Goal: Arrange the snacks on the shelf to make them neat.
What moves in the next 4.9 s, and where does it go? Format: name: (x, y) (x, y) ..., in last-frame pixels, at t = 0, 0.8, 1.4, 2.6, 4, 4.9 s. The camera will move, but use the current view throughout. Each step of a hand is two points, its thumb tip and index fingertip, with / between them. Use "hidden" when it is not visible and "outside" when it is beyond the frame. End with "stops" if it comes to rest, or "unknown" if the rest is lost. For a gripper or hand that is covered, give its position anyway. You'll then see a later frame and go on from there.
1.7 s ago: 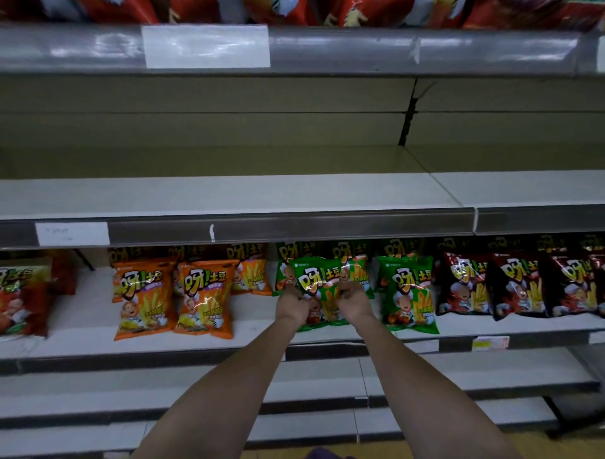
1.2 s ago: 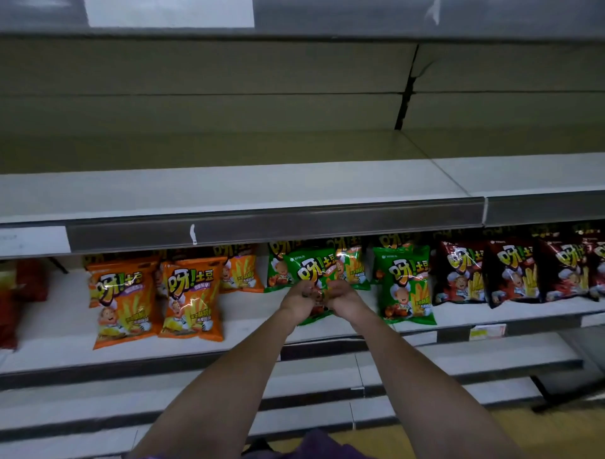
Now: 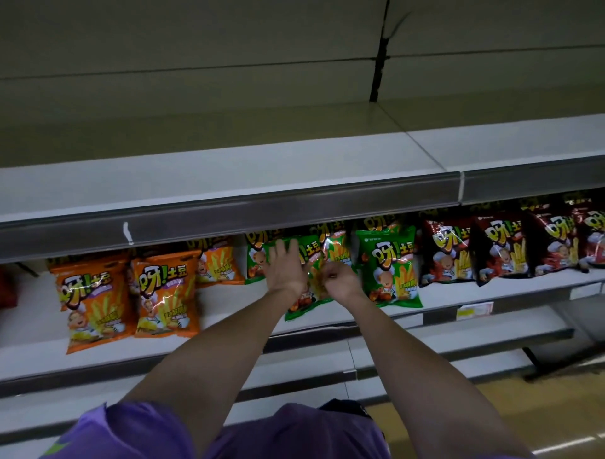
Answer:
green potato stick bag: (389, 268) (382, 267) (374, 264) (366, 267) stops
left hand: (308, 265)/(297, 251) (326, 286)/(337, 253) (371, 294)/(376, 265) (450, 268)/(446, 251) outside outside
right hand: (325, 278)/(321, 275) (380, 273)/(405, 259) (390, 271)/(380, 265) (474, 260)/(469, 259) outside outside

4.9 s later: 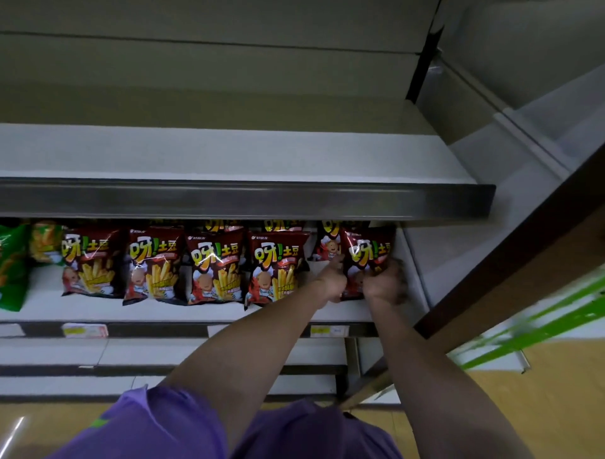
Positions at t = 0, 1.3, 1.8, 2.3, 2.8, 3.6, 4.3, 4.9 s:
dark red potato stick bag: (275, 269) (275, 269) (283, 269) (312, 258) stops
left hand: (344, 275)/(346, 251) (276, 262)/(284, 257) (273, 271)/(259, 259) (301, 273)/(296, 253) (279, 274)/(286, 257) (275, 266)/(283, 263) (204, 280)/(187, 272) (216, 280)/(202, 255)
right hand: (368, 268)/(387, 262) (307, 266)/(308, 263) (287, 263)/(296, 263) (320, 259)/(332, 249) (308, 259)/(335, 250) (295, 267)/(333, 253) (212, 279)/(233, 265) (202, 265)/(229, 256)

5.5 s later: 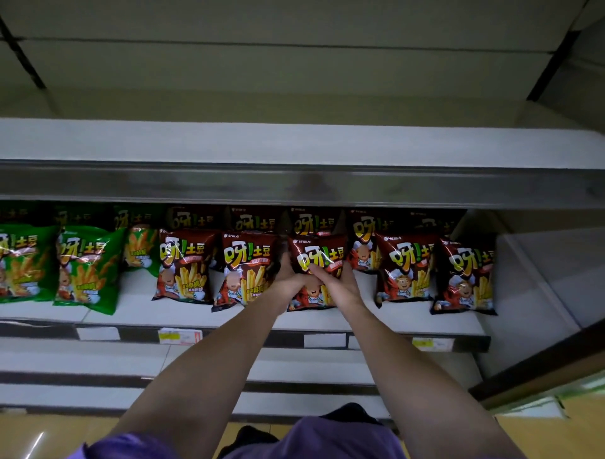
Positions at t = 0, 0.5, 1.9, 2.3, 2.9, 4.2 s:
dark red potato stick bag: (246, 270) (246, 270) (246, 271) (246, 271) (250, 271) (279, 273)
dark red potato stick bag: (317, 271) (340, 267) stops
left hand: (322, 286)/(301, 255) (340, 275)/(327, 256) (233, 267)/(218, 263) (233, 277)/(225, 266) (244, 250)/(230, 247) (195, 256)/(188, 255)
right hand: (312, 265)/(329, 255) (350, 276)/(361, 275) (254, 263)/(269, 265) (246, 260)/(261, 264) (249, 256)/(269, 255) (229, 262)/(231, 261)

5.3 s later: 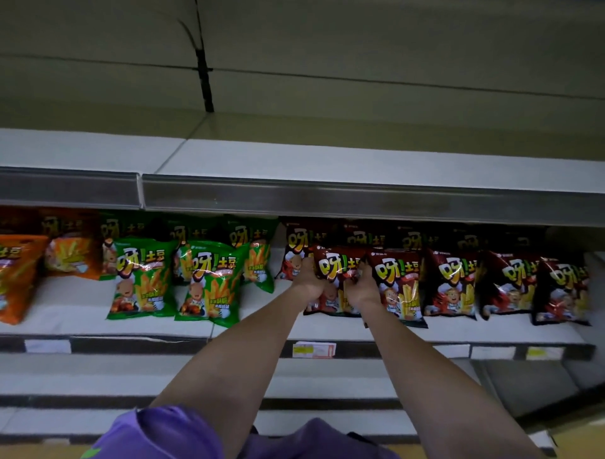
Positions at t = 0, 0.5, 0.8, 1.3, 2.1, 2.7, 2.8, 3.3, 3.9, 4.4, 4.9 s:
left hand: (334, 290)/(323, 267) (314, 280)/(307, 278) (256, 297)/(254, 296) (150, 309)/(155, 306) (150, 306)/(152, 254) (151, 303)/(158, 250) (148, 304)/(157, 251) (126, 304)/(144, 254) outside outside outside
right hand: (350, 280)/(358, 267) (342, 282)/(342, 277) (286, 286)/(290, 283) (200, 302)/(209, 299) (190, 303)/(204, 255) (217, 297)/(205, 248) (216, 295)/(203, 247) (189, 301)/(187, 256) (11, 309)/(30, 278) outside outside

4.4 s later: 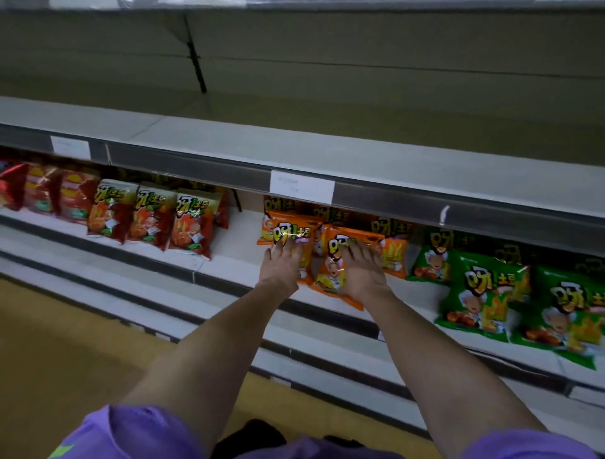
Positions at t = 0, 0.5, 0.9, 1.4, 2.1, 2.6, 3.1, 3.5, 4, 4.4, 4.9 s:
red and white potato stick bag: (194, 222) (194, 222) (194, 222) (194, 222) (194, 222) (193, 220) (204, 224) (207, 228) (206, 227) (207, 229) (199, 229)
left hand: (298, 284)/(299, 239) (299, 275)/(302, 222) (291, 275)/(305, 225) (294, 278)/(306, 224) (222, 262)/(225, 222) (135, 254)/(144, 213) (133, 235)/(149, 198) (141, 239)/(159, 196) (133, 228)/(160, 195) (134, 225)/(160, 197) (131, 225)/(155, 195)
right hand: (338, 287)/(343, 244) (337, 277)/(341, 234) (341, 276)/(345, 233) (342, 281)/(343, 236) (261, 265)/(260, 229) (163, 254)/(172, 220) (167, 237)/(175, 193) (178, 237)/(181, 195) (182, 233)/(188, 194) (183, 243)/(191, 201) (172, 242)/(184, 199)

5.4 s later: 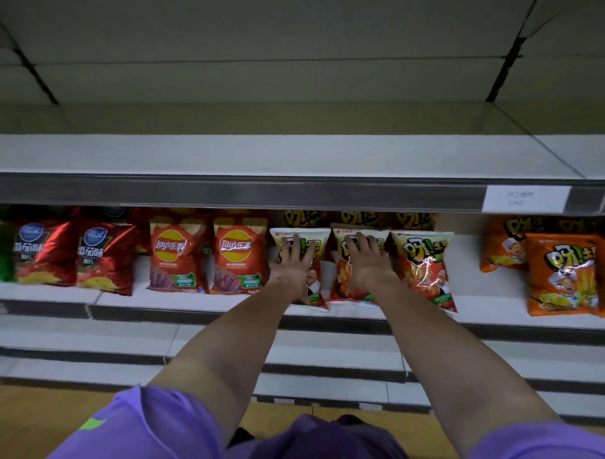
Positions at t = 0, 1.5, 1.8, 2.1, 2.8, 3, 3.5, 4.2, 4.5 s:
left hand: (309, 301)/(309, 241) (233, 286)/(235, 241) (183, 290)/(187, 236) (172, 281)/(181, 229) (183, 277)/(186, 223) (175, 273)/(178, 223) (92, 264)/(82, 230) (31, 268)/(50, 223) (35, 266)/(52, 221)
right hand: (356, 287)/(349, 236) (255, 283)/(263, 244) (224, 281)/(226, 240) (226, 271)/(227, 231) (223, 273)/(227, 227) (198, 269)/(206, 230) (112, 263)/(114, 229) (100, 267)/(99, 228) (98, 274)/(102, 227)

